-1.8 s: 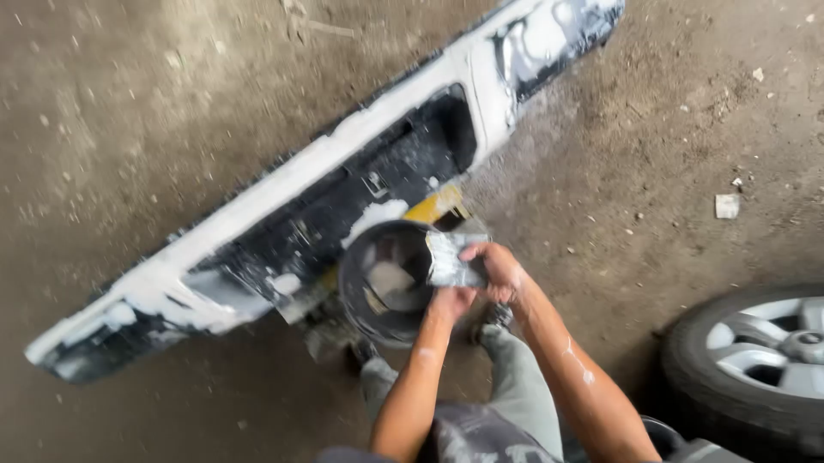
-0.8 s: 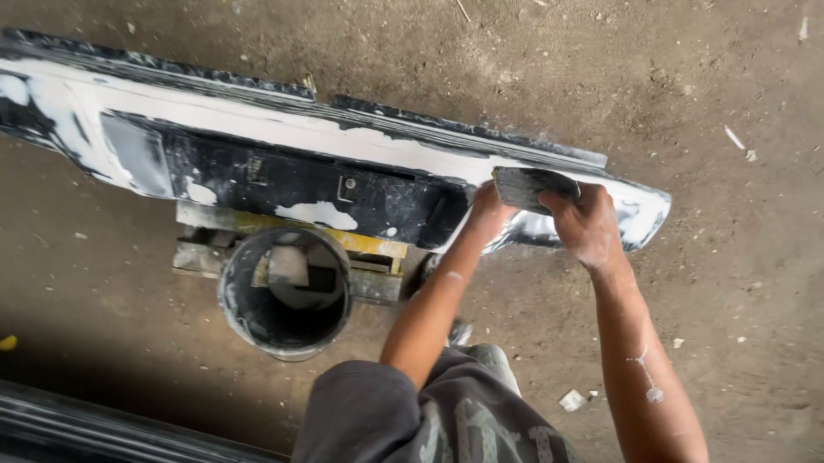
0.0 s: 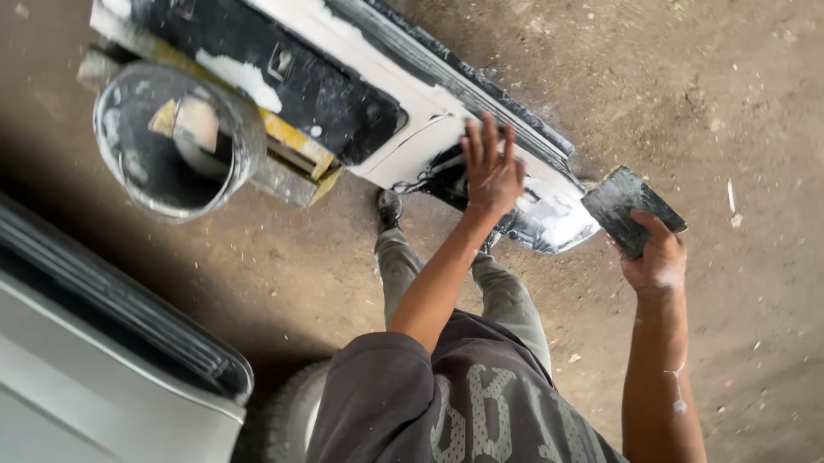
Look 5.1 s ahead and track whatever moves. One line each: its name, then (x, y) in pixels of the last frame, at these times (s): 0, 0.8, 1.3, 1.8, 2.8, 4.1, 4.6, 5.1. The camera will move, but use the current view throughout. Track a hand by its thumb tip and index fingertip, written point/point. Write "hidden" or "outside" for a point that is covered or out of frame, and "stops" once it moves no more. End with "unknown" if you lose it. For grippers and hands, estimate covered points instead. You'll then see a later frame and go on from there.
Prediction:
gray sandpaper-wrapped sanding block: (632, 211) (344, 212) (356, 198) (321, 202) (326, 223) (334, 219) (315, 213) (335, 220)
left hand: (525, 155)/(502, 122) (342, 204)/(334, 193) (344, 185)/(324, 195) (324, 199)/(311, 197) (314, 219)/(311, 209) (319, 211)/(315, 205) (315, 212)/(310, 205) (325, 215)/(322, 209)
right hand: (637, 214)/(635, 203) (412, 146)/(411, 142) (321, 106)/(323, 71) (343, 109)/(314, 65) (364, 97)/(334, 66) (350, 104)/(313, 73) (349, 106)/(313, 72) (344, 107)/(308, 75)

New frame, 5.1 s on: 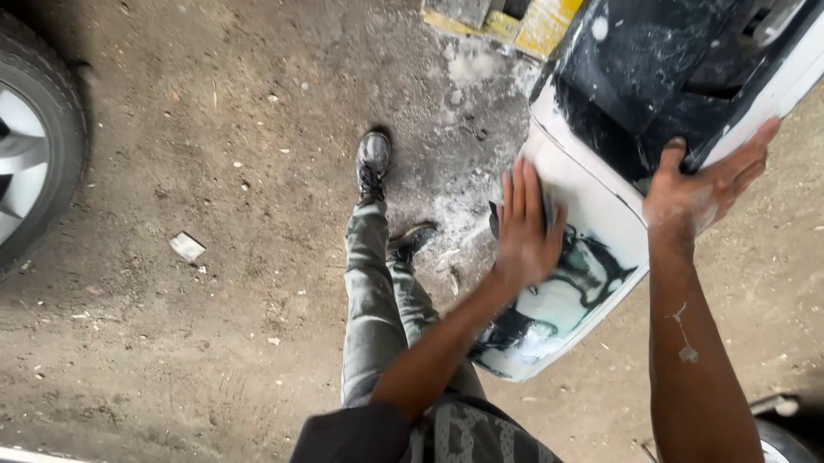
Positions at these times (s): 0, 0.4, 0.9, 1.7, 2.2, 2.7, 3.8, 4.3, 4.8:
gray sandpaper-wrapped sanding block: (536, 206) (530, 168) (513, 199) (498, 179) (493, 176) (481, 182) (501, 155) (517, 186) (477, 194)
left hand: (563, 203)/(526, 162) (559, 168)/(524, 137) (530, 178)/(512, 150) (517, 167)/(524, 161) (520, 168)/(519, 163) (494, 186)/(493, 154) (523, 138)/(524, 143) (524, 201)/(506, 165) (483, 205)/(476, 169)
right hand: (673, 169)/(763, 145) (674, 171)/(767, 155) (677, 168)/(768, 148) (681, 176)/(761, 159) (680, 178)/(760, 162) (681, 176)/(767, 161) (684, 177)/(763, 164) (676, 174)/(760, 160) (674, 169)/(757, 152)

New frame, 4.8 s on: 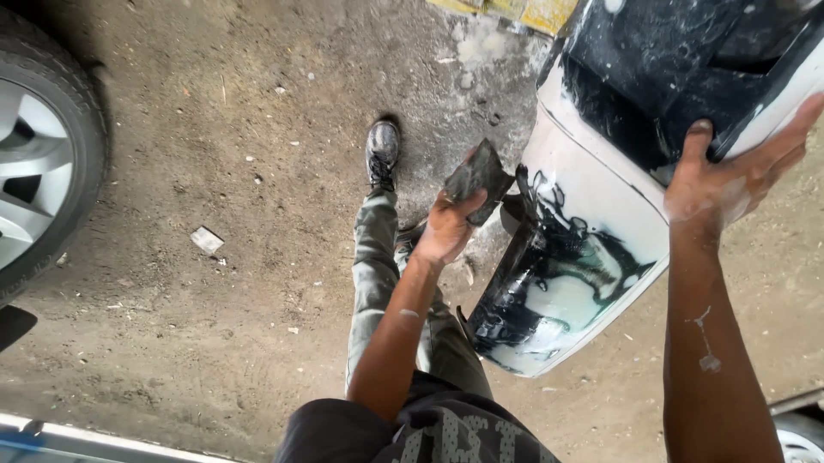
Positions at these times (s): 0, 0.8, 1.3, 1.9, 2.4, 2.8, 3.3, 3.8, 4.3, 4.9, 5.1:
gray sandpaper-wrapped sanding block: (479, 181) (553, 111) (553, 177) (596, 82) (554, 190) (552, 160) (543, 124) (558, 252) (542, 154) (540, 247) (516, 199)
left hand: (485, 192)/(478, 153) (576, 138)/(545, 102) (583, 168)/(546, 125) (617, 125)/(590, 68) (578, 170)/(545, 131) (572, 142)/(531, 107) (561, 152)/(535, 110) (584, 234)/(549, 189) (575, 189)/(535, 145) (569, 251)/(537, 201) (547, 211)/(506, 165)
right hand: (699, 147)/(798, 127) (709, 130)/outside (707, 131)/outside (705, 136)/outside (709, 135)/outside (708, 132)/outside (703, 138)/(819, 103) (707, 125)/(815, 98) (699, 134)/(814, 101) (693, 91)/(804, 61) (674, 103)/(780, 68)

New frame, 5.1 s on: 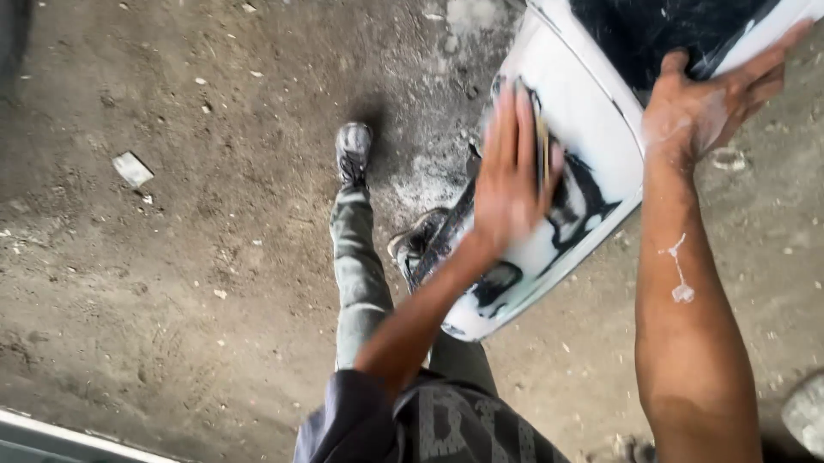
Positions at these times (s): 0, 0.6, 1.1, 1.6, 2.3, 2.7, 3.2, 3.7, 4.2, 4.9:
gray sandpaper-wrapped sanding block: (528, 139) (538, 154) (536, 229) (532, 146) (552, 113) (566, 86) (554, 127) (585, 50) (625, 81) (635, 15)
left hand: (560, 155)/(522, 100) (569, 169)/(534, 113) (570, 215)/(532, 165) (567, 153)/(515, 106) (593, 127)/(547, 73) (605, 89)/(553, 65) (600, 107)/(549, 70) (631, 65)/(577, 20) (672, 87)/(643, 18) (676, 48)/outside
right hand: (682, 84)/(799, 49) (670, 89)/(794, 51) (671, 78)/(803, 40) (668, 85)/(800, 52) (670, 98)/(807, 58) (685, 121)/outside (704, 115)/outside (696, 121)/outside (711, 113)/outside (713, 102)/outside

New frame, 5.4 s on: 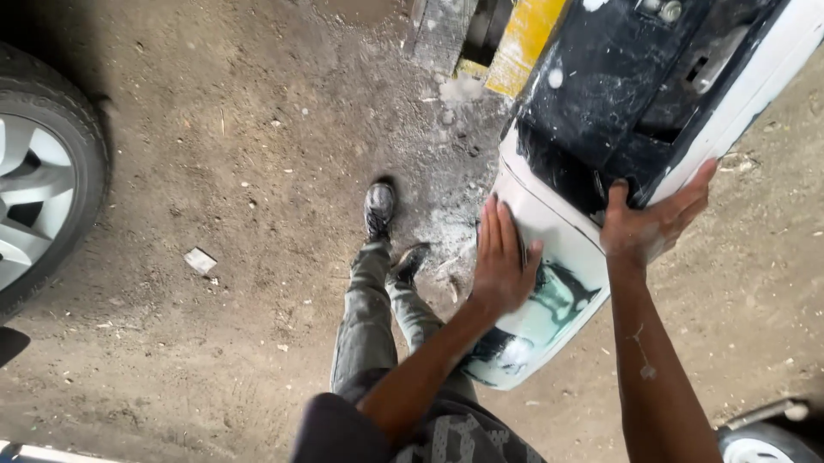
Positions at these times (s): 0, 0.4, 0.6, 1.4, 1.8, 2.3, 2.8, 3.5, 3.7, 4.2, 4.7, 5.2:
gray sandpaper-wrapped sanding block: (510, 237) (504, 205) (465, 187) (507, 191) (504, 169) (509, 218) (511, 158) (534, 166) (551, 252) (532, 215) (527, 174) (532, 231)
left hand: (540, 224)/(497, 186) (529, 206)/(489, 172) (453, 163)/(478, 149) (530, 218)/(501, 180) (526, 194)/(483, 165) (533, 220)/(488, 185) (538, 192)/(492, 160) (565, 187)/(513, 150) (575, 251)/(530, 216) (560, 222)/(515, 188) (547, 190)/(506, 160) (551, 232)/(512, 199)
right hand: (619, 194)/(714, 168) (615, 197)/(707, 179) (621, 197)/(715, 176) (613, 198)/(705, 175) (611, 201)/(704, 174) (611, 194)/(704, 171) (614, 194)/(713, 171) (633, 177)/(747, 155) (639, 176)/(758, 159) (633, 180)/(742, 157) (629, 174)/(735, 156) (621, 170)/(724, 145)

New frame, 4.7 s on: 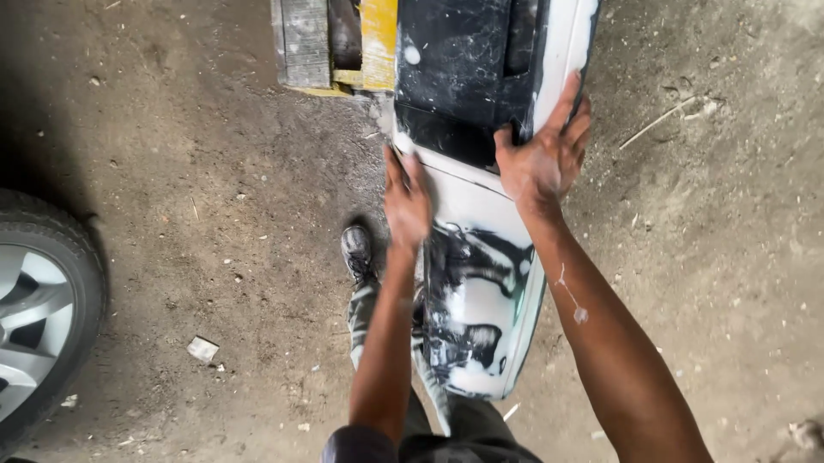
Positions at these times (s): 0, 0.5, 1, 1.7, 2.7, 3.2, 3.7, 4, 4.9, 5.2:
gray sandpaper-wrapped sanding block: (403, 170) (418, 220) (392, 184) (388, 193) (432, 233) (447, 247) (436, 215) (439, 244) (441, 240) (442, 248)
left hand: (420, 178)/(386, 164) (435, 216)/(391, 195) (418, 185)/(373, 175) (413, 189)/(366, 172) (455, 225)/(418, 190) (469, 247)/(441, 205) (456, 244)/(437, 199) (460, 278)/(440, 242) (449, 248)/(411, 217) (451, 250)/(413, 218)
right hand: (505, 143)/(577, 89) (497, 142)/(566, 84) (491, 154)/(551, 95) (499, 152)/(561, 94) (504, 138)/(558, 80) (507, 137)/(559, 79) (504, 136)/(551, 81) (509, 138)/(560, 83) (506, 129)/(552, 73) (507, 128)/(552, 74)

